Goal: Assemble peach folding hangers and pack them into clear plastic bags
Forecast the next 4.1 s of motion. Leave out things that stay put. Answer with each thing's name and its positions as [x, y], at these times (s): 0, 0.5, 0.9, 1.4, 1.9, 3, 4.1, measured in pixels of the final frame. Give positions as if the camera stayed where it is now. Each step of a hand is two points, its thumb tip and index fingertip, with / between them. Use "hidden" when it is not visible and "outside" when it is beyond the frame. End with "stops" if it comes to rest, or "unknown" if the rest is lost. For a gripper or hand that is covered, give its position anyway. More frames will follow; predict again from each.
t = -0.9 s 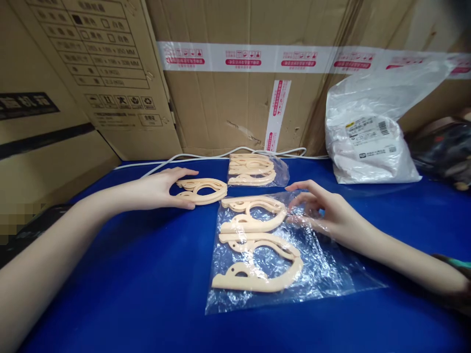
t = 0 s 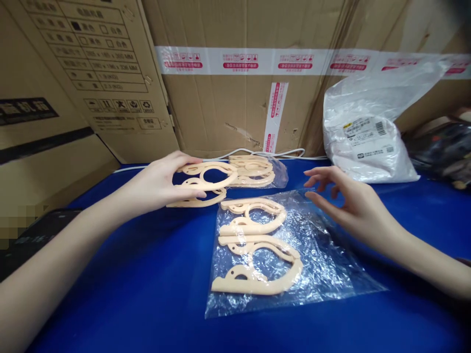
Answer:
peach folding hanger: [207, 176] [273, 222] [273, 225] [273, 226] [273, 228] [356, 215] [286, 263]
left hand: [208, 192]/[203, 164] [264, 245]/[274, 190] [266, 259]/[271, 190] [266, 255]/[269, 192] [265, 255]/[271, 195] [211, 307]/[187, 299] [212, 292]/[188, 304]
right hand: [307, 194]/[304, 178] [307, 214]/[301, 198] [304, 216]/[299, 200] [306, 219]/[301, 200] [305, 224]/[303, 202] [366, 232]/[335, 192] [326, 259]/[290, 206]

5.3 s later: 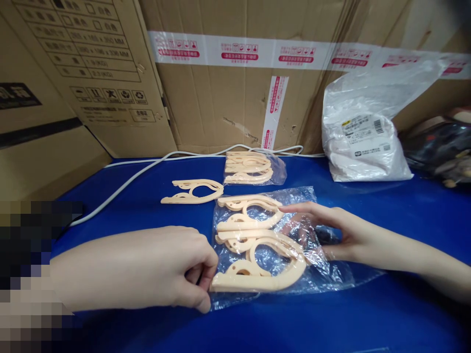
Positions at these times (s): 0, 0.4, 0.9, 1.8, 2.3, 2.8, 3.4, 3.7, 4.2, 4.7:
peach folding hanger: [194, 192] [194, 192] [194, 192] [194, 192] [194, 192] [194, 192] [194, 191] [187, 182] [276, 220] [277, 222]
left hand: [205, 306]/[194, 310] [208, 298]/[193, 299] [199, 306]/[195, 309] [210, 224]/[193, 253] [211, 225]/[199, 250] unknown
right hand: [305, 252]/[275, 210] [303, 251]/[276, 210] [307, 253]/[277, 213] [304, 233]/[282, 193] [301, 233]/[281, 193] [301, 225]/[285, 193] [303, 227]/[284, 196] [305, 210]/[292, 192] [319, 210]/[312, 201] [313, 216]/[306, 199]

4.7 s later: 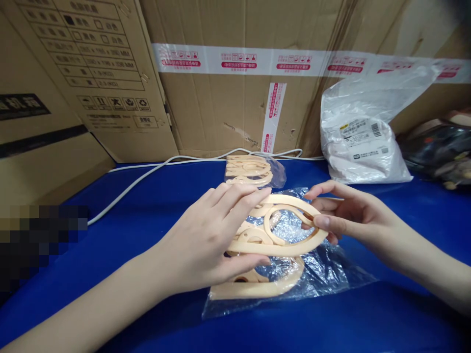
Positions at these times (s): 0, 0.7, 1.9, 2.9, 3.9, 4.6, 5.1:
peach folding hanger: [275, 226] [312, 206] [265, 238] [271, 242] hidden hidden hidden
clear plastic bag of peach hangers: [269, 265] [269, 265] [267, 253] [276, 253] [272, 231] [270, 241] [316, 167]
left hand: [266, 254]/[269, 194] [283, 287]/[268, 187] [268, 258]/[262, 203] [293, 285]/[299, 230] [339, 303]/[322, 305] [326, 307]/[310, 308] [395, 229]/[381, 225]
right hand: [310, 219]/[304, 202] [325, 234]/[314, 176] [307, 239]/[289, 189] [309, 204]/[298, 181] [298, 235]/[278, 198] [258, 202]/[271, 206] [312, 133]/[327, 146]

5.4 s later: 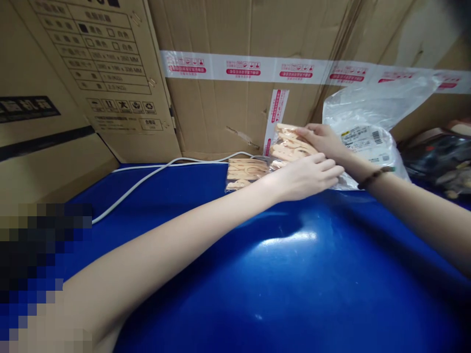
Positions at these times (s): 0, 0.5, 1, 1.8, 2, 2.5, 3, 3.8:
clear plastic bag of peach hangers: [296, 150] [251, 158] [247, 162] [250, 164] [251, 164] [254, 166] stops
left hand: [331, 183]/[329, 183] [275, 180]/[278, 176] [265, 178]/[272, 171] [262, 181]/[270, 173] [262, 185]/[271, 173] [257, 237]/[254, 202] [259, 247]/[256, 209] [255, 236]/[256, 210]
right hand: [295, 130]/[302, 141] [251, 143]/[259, 147] [255, 155]/[255, 157] [253, 148]/[259, 156] [258, 148]/[258, 151] [273, 233]/[258, 208] [274, 237]/[263, 203] [274, 237]/[263, 204]

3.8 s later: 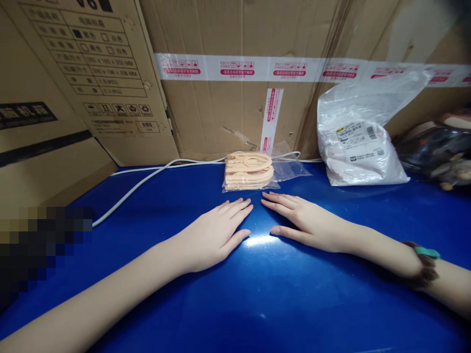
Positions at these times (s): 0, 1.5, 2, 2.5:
clear plastic bag of peach hangers: [250, 165] [250, 165] [254, 166] [262, 169]
left hand: [252, 232]/[253, 207] [238, 184]/[236, 166] [248, 154]/[249, 155] [244, 162]/[234, 153]
right hand: [271, 233]/[261, 202] [296, 158]/[285, 156] [265, 153]/[263, 165] [264, 151]/[249, 152]

